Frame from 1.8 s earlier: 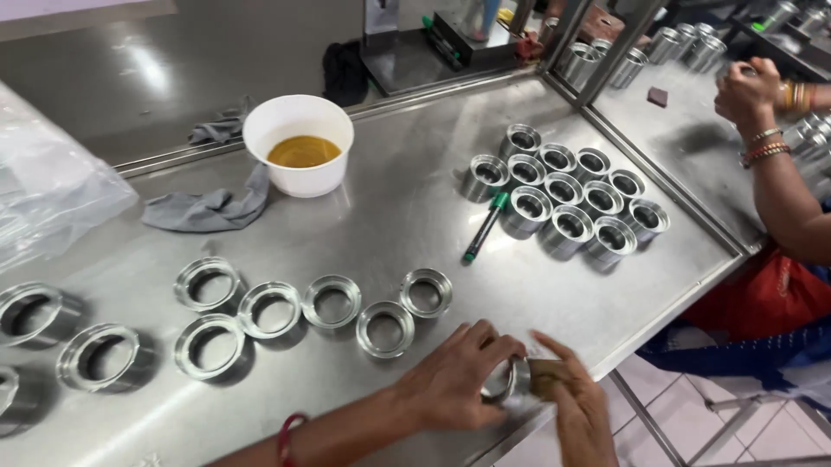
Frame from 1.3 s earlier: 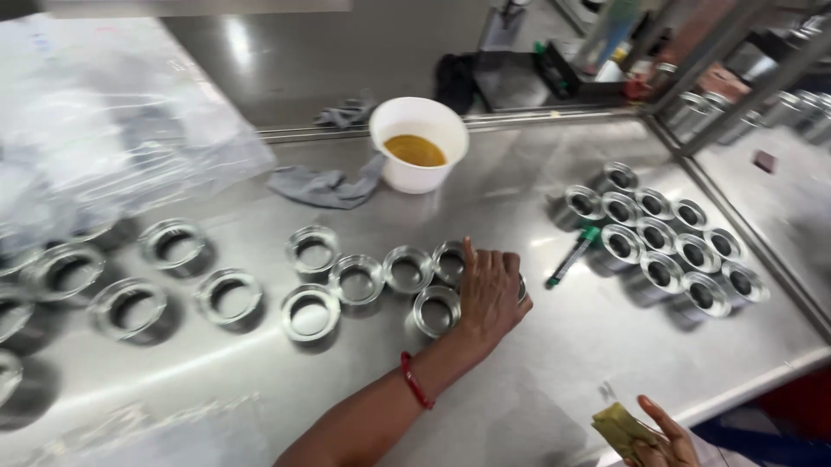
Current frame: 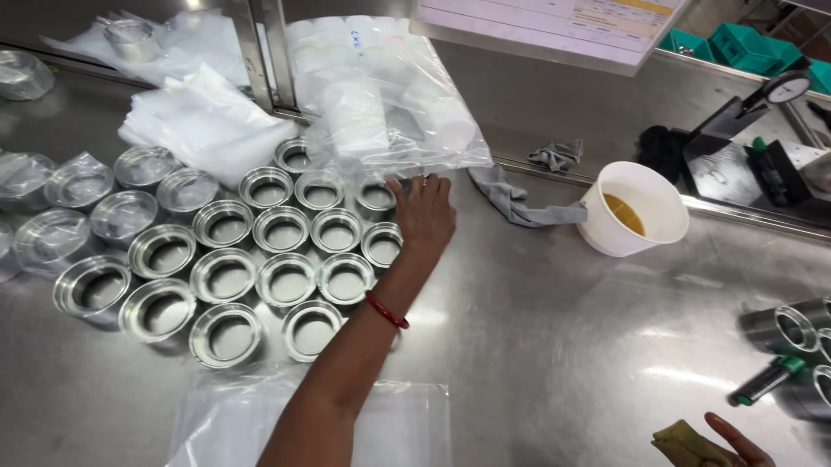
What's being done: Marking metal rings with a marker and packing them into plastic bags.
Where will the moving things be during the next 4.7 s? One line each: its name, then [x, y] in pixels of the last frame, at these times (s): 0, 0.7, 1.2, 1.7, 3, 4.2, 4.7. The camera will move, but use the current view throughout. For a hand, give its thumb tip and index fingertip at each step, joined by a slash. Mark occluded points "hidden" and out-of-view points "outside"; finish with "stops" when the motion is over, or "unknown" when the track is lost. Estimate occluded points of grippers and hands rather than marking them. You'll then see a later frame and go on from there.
yellow-green wiping cloth: [688, 445] [646, 311] [651, 218] [766, 159] outside outside outside
black marker with green cap: [765, 381] [765, 381] [765, 381] [765, 381] [719, 330] [737, 274] [737, 274]
steel ring: outside outside outside outside outside outside [806, 328]
steel ring: [788, 330] [788, 330] [788, 330] [788, 330] [788, 330] [817, 344] [749, 355]
steel ring: outside outside outside outside outside outside [819, 438]
right hand: [734, 452]/[730, 414] [672, 314]/[667, 288] [655, 221]/[650, 210] [762, 182]/[764, 162] outside outside outside

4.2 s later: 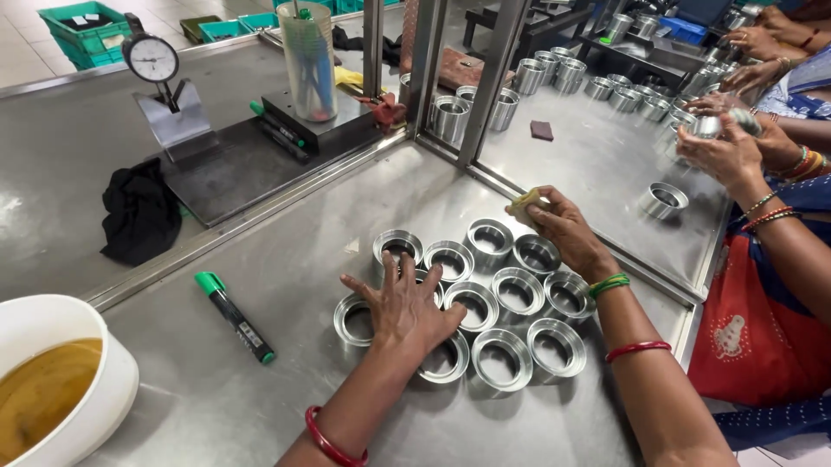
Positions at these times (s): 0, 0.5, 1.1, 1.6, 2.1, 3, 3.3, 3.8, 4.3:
yellow-green wiping cloth: [525, 205] [417, 278] outside outside hidden outside outside outside outside
steel ring: [397, 249] [294, 374] outside outside outside hidden hidden hidden hidden
steel ring: [448, 262] [359, 377] outside stops
steel ring: [490, 239] [415, 276] outside stops
steel ring: [536, 254] [451, 314] outside stops
steel ring: [569, 294] [493, 358] outside stops
steel ring: [358, 319] outside hidden hidden hidden hidden hidden hidden hidden
steel ring: [415, 296] [333, 434] outside outside outside outside outside outside hidden
steel ring: [470, 307] [401, 448] outside stops
steel ring: [517, 292] [431, 368] outside stops
steel ring: [441, 355] outside outside stops
steel ring: [501, 359] outside outside stops
steel ring: [556, 348] [522, 426] outside stops
left hand: [458, 314]/[435, 274] [385, 450]/[349, 386] outside unknown
right hand: [535, 207]/[531, 194] [423, 288]/[420, 278] outside outside unknown

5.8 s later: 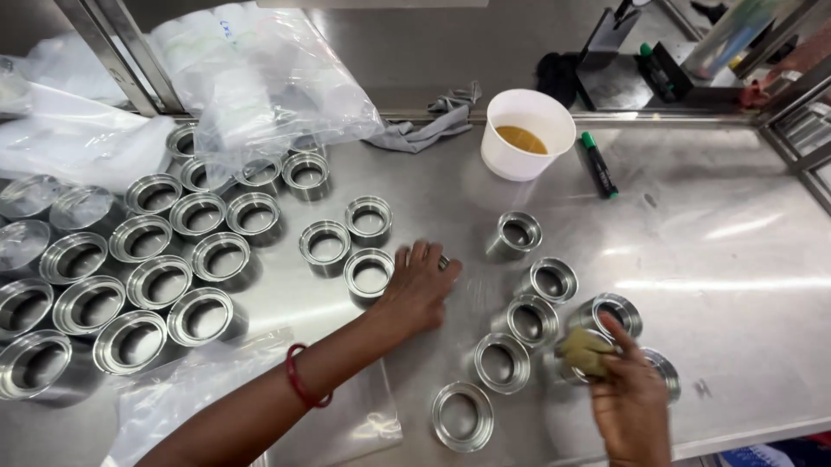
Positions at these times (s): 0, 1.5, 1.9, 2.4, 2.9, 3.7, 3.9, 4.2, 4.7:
yellow-green wiping cloth: [584, 350] [591, 355] [609, 366] [579, 386] [480, 372] [611, 387] [564, 383] [523, 350] [626, 375]
steel ring: [435, 270] [427, 251] [403, 255] [386, 256] stops
steel ring: [519, 233] [519, 233] [519, 233] [529, 255] [496, 367] [431, 241] stops
steel ring: [501, 362] [409, 201] [397, 204] stops
steel ring: [531, 319] [531, 319] [531, 319] [531, 319] [531, 319] [538, 331] [543, 358] [539, 356] [474, 238]
left hand: [454, 324]/[470, 279] [437, 220]/[431, 186] [430, 261]/[427, 240] [532, 283]/[539, 239] [505, 387]/[498, 336] [541, 368]/[548, 303] [568, 366]/[545, 334] [544, 405]/[548, 327] [539, 331]/[579, 287]
right hand: [601, 355]/[593, 323] [606, 369]/[606, 335] [625, 380]/[628, 344] [595, 388]/[605, 356] [510, 368]/[502, 312] [627, 389]/[649, 359] [572, 388]/[580, 336] [567, 371]/[567, 315] [639, 384]/[645, 366]

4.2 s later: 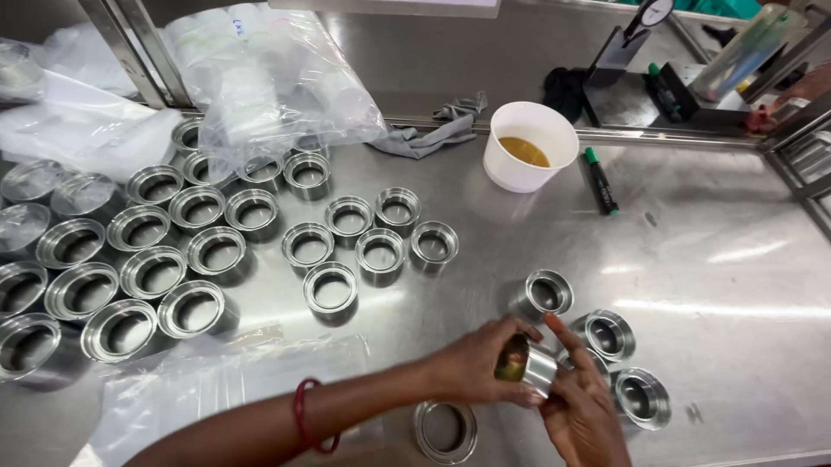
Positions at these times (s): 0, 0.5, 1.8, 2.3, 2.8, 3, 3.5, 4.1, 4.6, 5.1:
yellow-green wiping cloth: [514, 362] [614, 396] hidden [641, 425] [596, 402] [576, 391] [553, 408] [583, 412] [532, 359] [630, 443]
steel ring: [548, 293] [549, 296] [463, 193] [429, 214] stops
steel ring: [608, 335] [608, 335] [608, 335] [608, 335] [608, 335] [608, 335] [608, 335] [563, 356] [563, 361] [504, 251]
steel ring: [530, 366] [466, 248] stops
steel ring: [584, 368] [584, 368] [584, 368] [587, 389] [581, 392] [562, 367] [482, 217] [467, 206] stops
left hand: [532, 417]/[540, 340] [530, 347]/[571, 306] [480, 220]/[474, 175] [567, 437]/[590, 362] [566, 423]/[576, 369] [548, 404]/[567, 342] [502, 250]/[502, 221] [561, 388]/[558, 333] [568, 397]/[558, 340] [520, 287]/[529, 253]
right hand: [556, 385]/[559, 330] [626, 406]/[633, 388] unknown

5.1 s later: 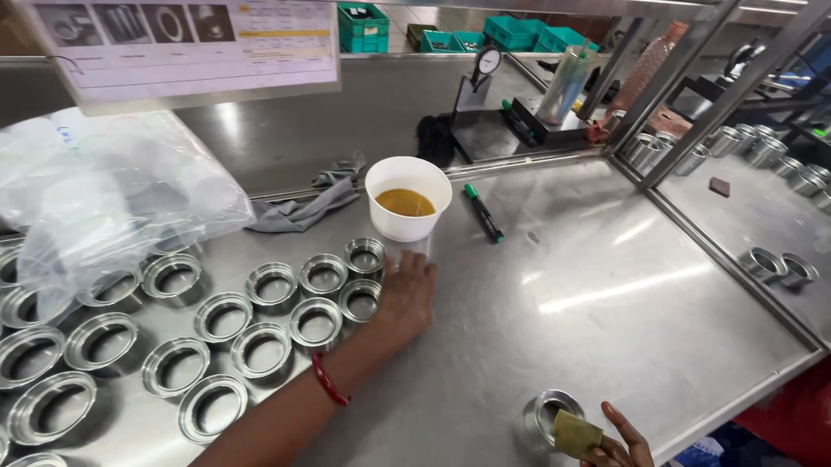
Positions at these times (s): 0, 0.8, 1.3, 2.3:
yellow-green wiping cloth: [575, 435] [535, 428] [503, 428] [448, 466]
steel ring: [409, 288] [380, 287] stops
steel ring: [556, 416] [485, 428] [359, 390] [303, 383]
left hand: [434, 318]/[435, 282] [511, 432]/[483, 405] [379, 430]/[391, 376] outside/[414, 439]
right hand: [596, 443]/[609, 408] [524, 441]/[526, 381] [517, 437]/[513, 392] outside/[425, 415]

